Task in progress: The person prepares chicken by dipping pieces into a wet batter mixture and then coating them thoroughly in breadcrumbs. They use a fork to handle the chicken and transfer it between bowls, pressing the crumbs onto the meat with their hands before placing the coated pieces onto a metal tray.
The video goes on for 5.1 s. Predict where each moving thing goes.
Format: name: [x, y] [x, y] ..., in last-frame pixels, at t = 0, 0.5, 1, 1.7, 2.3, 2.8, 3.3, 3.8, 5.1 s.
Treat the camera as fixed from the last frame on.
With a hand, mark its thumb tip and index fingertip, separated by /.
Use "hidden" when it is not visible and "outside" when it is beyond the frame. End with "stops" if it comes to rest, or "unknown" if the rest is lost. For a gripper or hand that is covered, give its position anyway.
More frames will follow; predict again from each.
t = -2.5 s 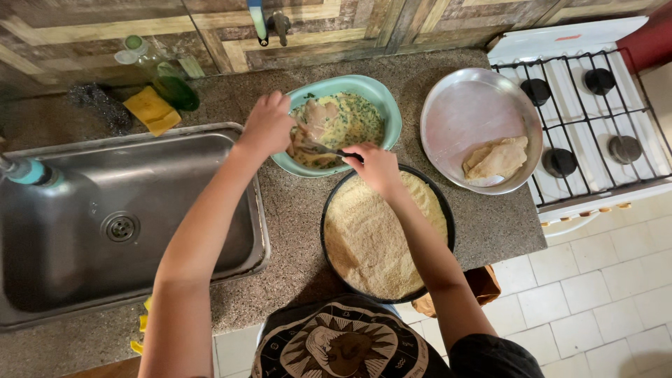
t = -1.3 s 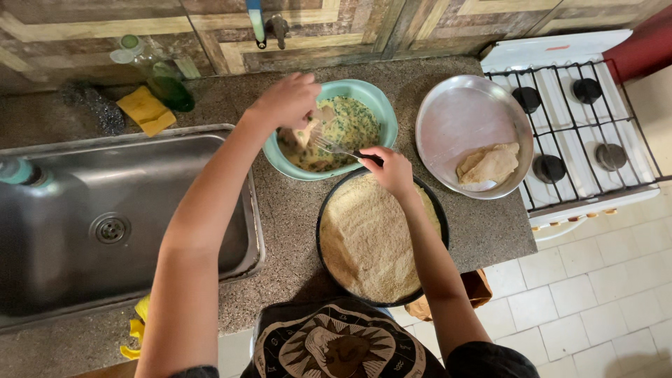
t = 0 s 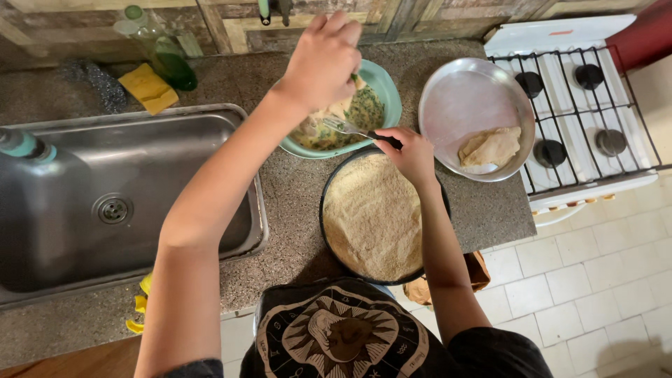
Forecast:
black-handled metal fork: [362, 132] [407, 176] [422, 199] [378, 134] [346, 121] stops
large chicken fillet: [338, 106] [378, 162] [410, 207] [391, 214] [413, 202] [413, 202] [413, 202] [413, 202] hidden
left hand: [356, 75]/[345, 74] [395, 168]/[394, 161] [373, 249]/[383, 242] [365, 255]/[364, 245] [325, 214]/[319, 197] [322, 223]/[316, 196] stops
right hand: [376, 141]/[377, 133] [414, 182]/[416, 173] [433, 207]/[439, 202] [395, 157]/[393, 138] [372, 192]/[382, 168] [350, 225]/[336, 219] [354, 197]/[357, 187] [347, 203]/[367, 181] [353, 209]/[370, 178]

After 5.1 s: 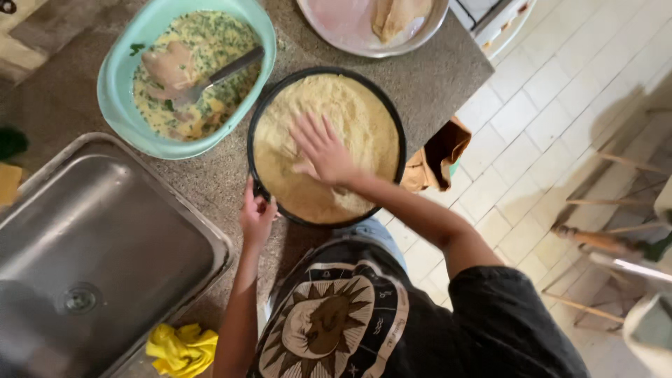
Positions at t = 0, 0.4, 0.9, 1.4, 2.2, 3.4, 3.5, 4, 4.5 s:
right hand: [290, 168]/[286, 124] [294, 187]/[285, 145] [295, 161]/[293, 120] [343, 126]/[347, 93] [313, 180]/[300, 139] [282, 129]/[277, 94] [284, 132]/[280, 96] [292, 174]/[295, 127] [292, 174]/[292, 126]

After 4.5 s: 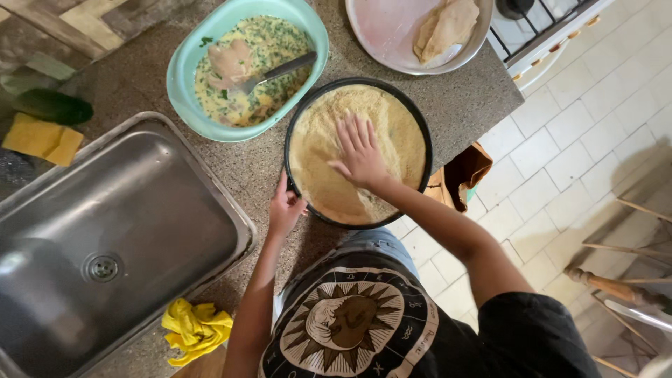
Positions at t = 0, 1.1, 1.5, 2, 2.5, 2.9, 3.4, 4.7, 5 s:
right hand: [325, 171]/[332, 126] [314, 158]/[321, 120] [316, 159]/[319, 127] [327, 132]/[333, 106] [334, 152]/[343, 120] [332, 166]/[334, 133] [352, 126]/[366, 105] [364, 190]/[360, 183] [364, 169]/[358, 152]

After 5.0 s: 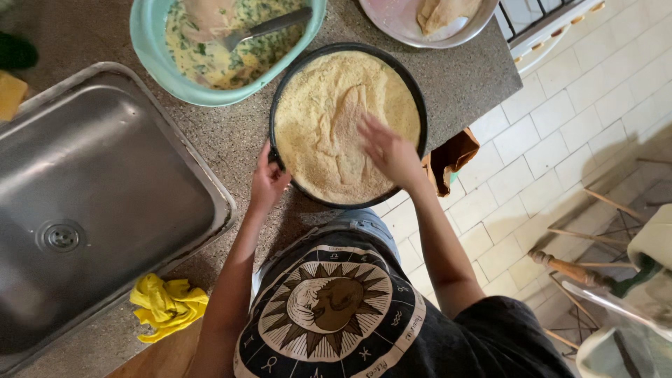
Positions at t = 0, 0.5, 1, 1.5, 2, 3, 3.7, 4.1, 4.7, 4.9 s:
right hand: [355, 150]/[350, 130] [321, 112]/[333, 74] [296, 125]/[311, 84] [305, 166]/[300, 112] [312, 126]/[304, 82] [290, 128]/[297, 84] [306, 132]/[321, 83] [308, 121]/[323, 72] [319, 123]/[321, 91] [341, 105]/[348, 83]

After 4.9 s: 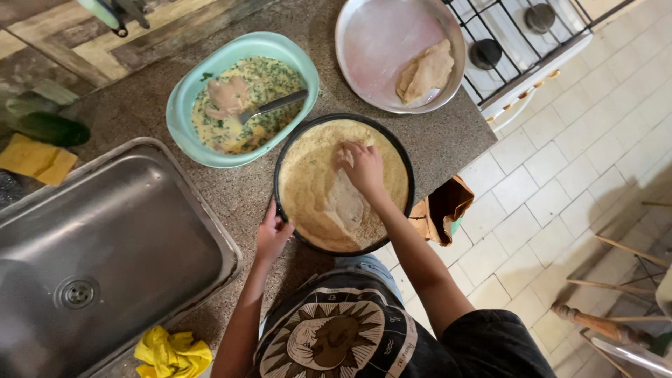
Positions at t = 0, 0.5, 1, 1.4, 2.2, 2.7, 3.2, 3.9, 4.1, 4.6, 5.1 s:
black-handled metal fork: [272, 106] [272, 106] [272, 106] [272, 106] [272, 106] [272, 106] [272, 106] [272, 106] [272, 106] [254, 105] [291, 65]
large chicken fillet: [344, 191] [343, 190] [344, 192] [371, 168] [430, 64] [425, 70] stops
right hand: [338, 163]/[342, 145] [344, 169]/[346, 159] [367, 194]/[364, 192] [401, 155]/[395, 142] [420, 78]/[413, 83] [360, 185]/[375, 157] [294, 210]/[298, 173] [303, 191]/[307, 160] [333, 178]/[345, 152] [266, 114]/[262, 99] [303, 77]/[303, 70]

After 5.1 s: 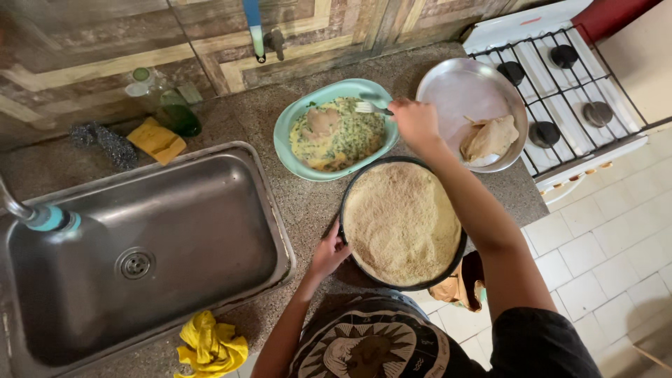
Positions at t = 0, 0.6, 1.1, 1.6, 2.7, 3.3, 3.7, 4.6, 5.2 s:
black-handled metal fork: [382, 110] [347, 141] [350, 136] [349, 150] [346, 140] [370, 145] [382, 161] [462, 204] [450, 188]
small chicken fillet: [322, 122] [322, 122] [322, 122] [322, 122] [313, 135] [317, 126] [329, 139] [408, 175] [405, 220]
left hand: [351, 248]/[339, 220] [348, 247]/[336, 222] [346, 237]/[333, 210] [317, 214]/[314, 199] [307, 145]/[301, 144] [309, 130]/[303, 126] [321, 141]/[313, 139] [407, 176]/[397, 171] [382, 243]/[383, 234]
right hand: [391, 121]/[392, 116] [349, 147]/[350, 141] [358, 142]/[358, 137] [353, 155]/[355, 151] [352, 146]/[350, 140] [381, 156]/[377, 145] [398, 172]/[392, 169] [468, 219]/[468, 204] [454, 207]/[460, 191]

